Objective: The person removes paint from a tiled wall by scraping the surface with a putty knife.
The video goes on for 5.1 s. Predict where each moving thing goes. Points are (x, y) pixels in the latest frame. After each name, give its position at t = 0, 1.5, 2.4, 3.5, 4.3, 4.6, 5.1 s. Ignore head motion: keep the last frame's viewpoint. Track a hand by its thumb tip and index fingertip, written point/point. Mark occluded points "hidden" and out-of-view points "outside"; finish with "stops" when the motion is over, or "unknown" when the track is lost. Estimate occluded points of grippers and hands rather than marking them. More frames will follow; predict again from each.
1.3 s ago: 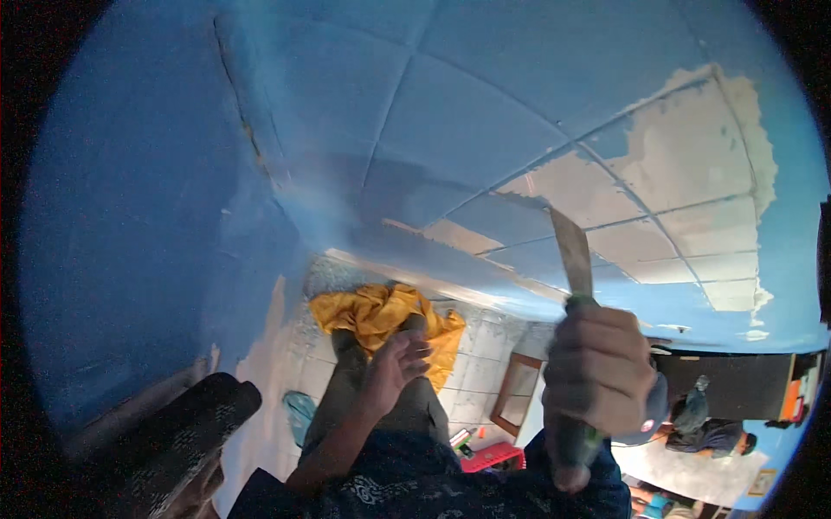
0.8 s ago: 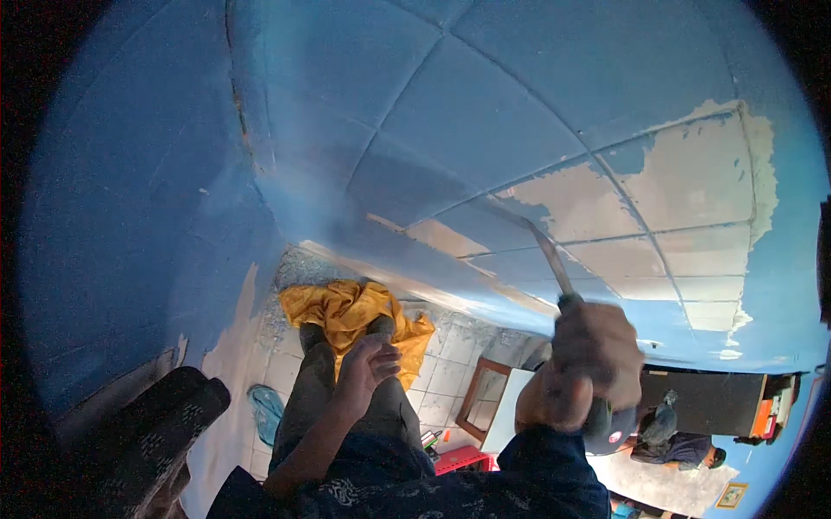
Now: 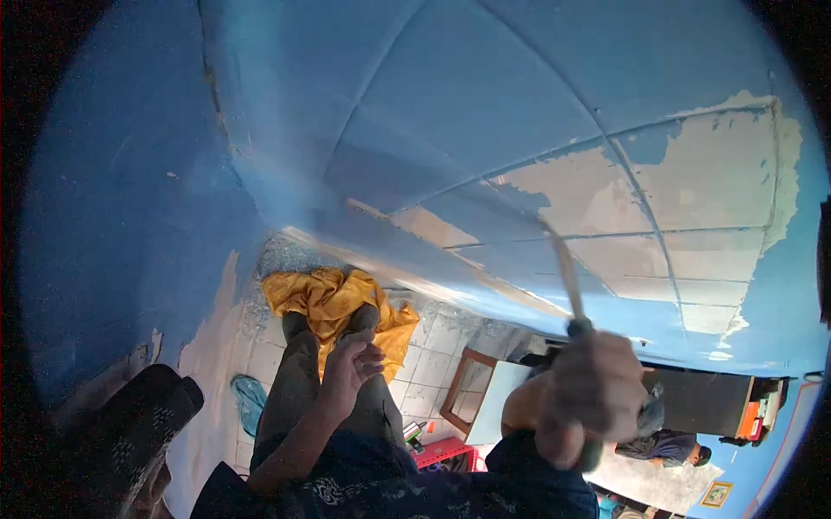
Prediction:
putty knife with green and black handle: (579, 326) (589, 326) (600, 325) (605, 360) (583, 317) (552, 287) (558, 311)
right hand: (553, 447)/(556, 413) (567, 457)/(552, 424) (575, 438)/(570, 408) (559, 338)/(570, 352) (573, 438)/(559, 415) (563, 391)/(549, 383) (557, 436)/(548, 410)

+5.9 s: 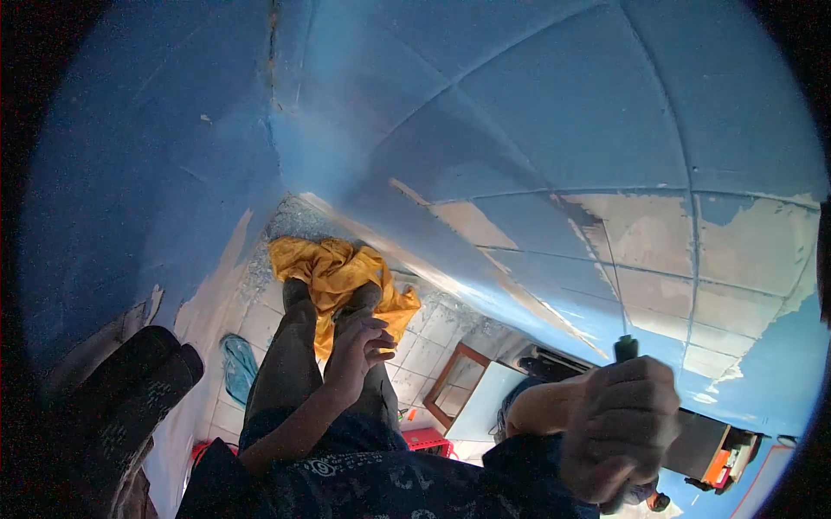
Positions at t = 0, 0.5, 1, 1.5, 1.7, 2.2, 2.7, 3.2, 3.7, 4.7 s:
putty knife with green and black handle: (626, 345) (580, 298) (585, 309) (592, 312) (633, 367) (615, 343) (611, 341) (626, 366) (641, 382) (633, 384)
right hand: (622, 482)/(611, 450) (575, 434)/(574, 404) (570, 402)/(568, 384) (584, 424)/(567, 403) (598, 452)/(578, 421) (583, 458)/(568, 418) (575, 455)/(567, 426) (594, 441)/(571, 416) (575, 455)/(579, 432) (553, 400)/(574, 376)

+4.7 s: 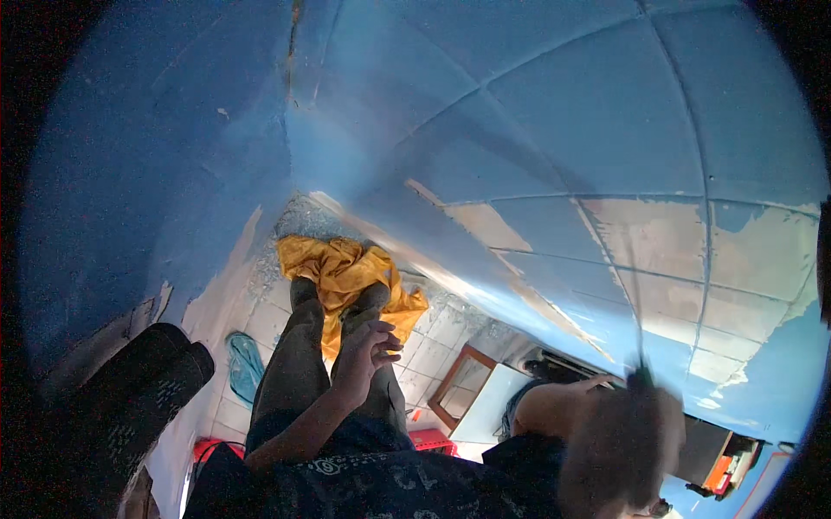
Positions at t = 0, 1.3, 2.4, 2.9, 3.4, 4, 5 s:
putty knife with green and black handle: (640, 374) (618, 337) (628, 351) (626, 361) (616, 390) (607, 333) (594, 337)
right hand: (564, 390)/(583, 367) (579, 407)/(581, 398) (534, 408)/(550, 388) (565, 397)/(568, 384) (592, 394)/(595, 417) (578, 413)/(571, 406) (537, 415)/(542, 407)

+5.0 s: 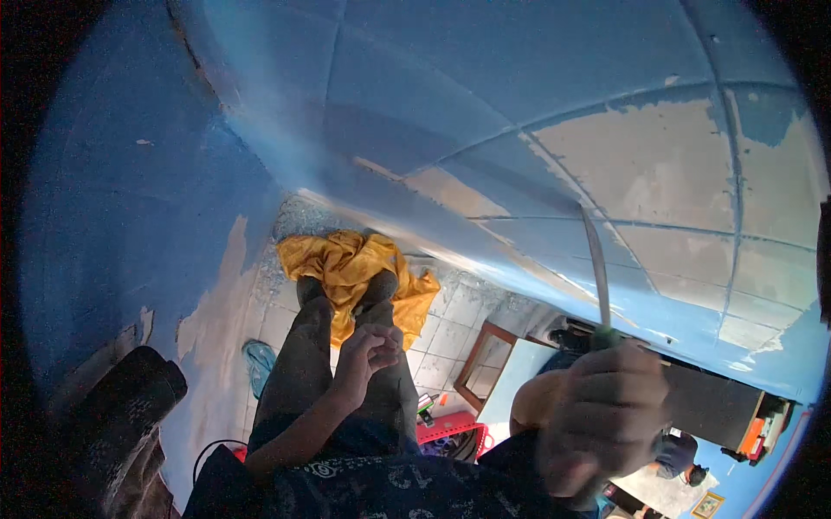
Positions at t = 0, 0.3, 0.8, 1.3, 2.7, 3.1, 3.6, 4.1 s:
putty knife with green and black handle: (604, 336) (418, 347) (392, 370) (387, 350) (392, 374) (369, 374) (353, 349) (614, 364)
left hand: (378, 338)/(388, 335) (375, 337)/(384, 332) (394, 348)/(399, 341) (403, 338)/(402, 326) (404, 360)/(399, 354) (366, 355)/(369, 350) (365, 333)/(371, 329) (670, 311)/(648, 311)
right hand: (519, 446)/(531, 432) (405, 358)/(404, 337) (383, 388)/(385, 370) (469, 381)/(476, 369) (427, 374)/(422, 368) (402, 366)/(391, 369) (367, 355)/(337, 358) (598, 424)/(602, 337)

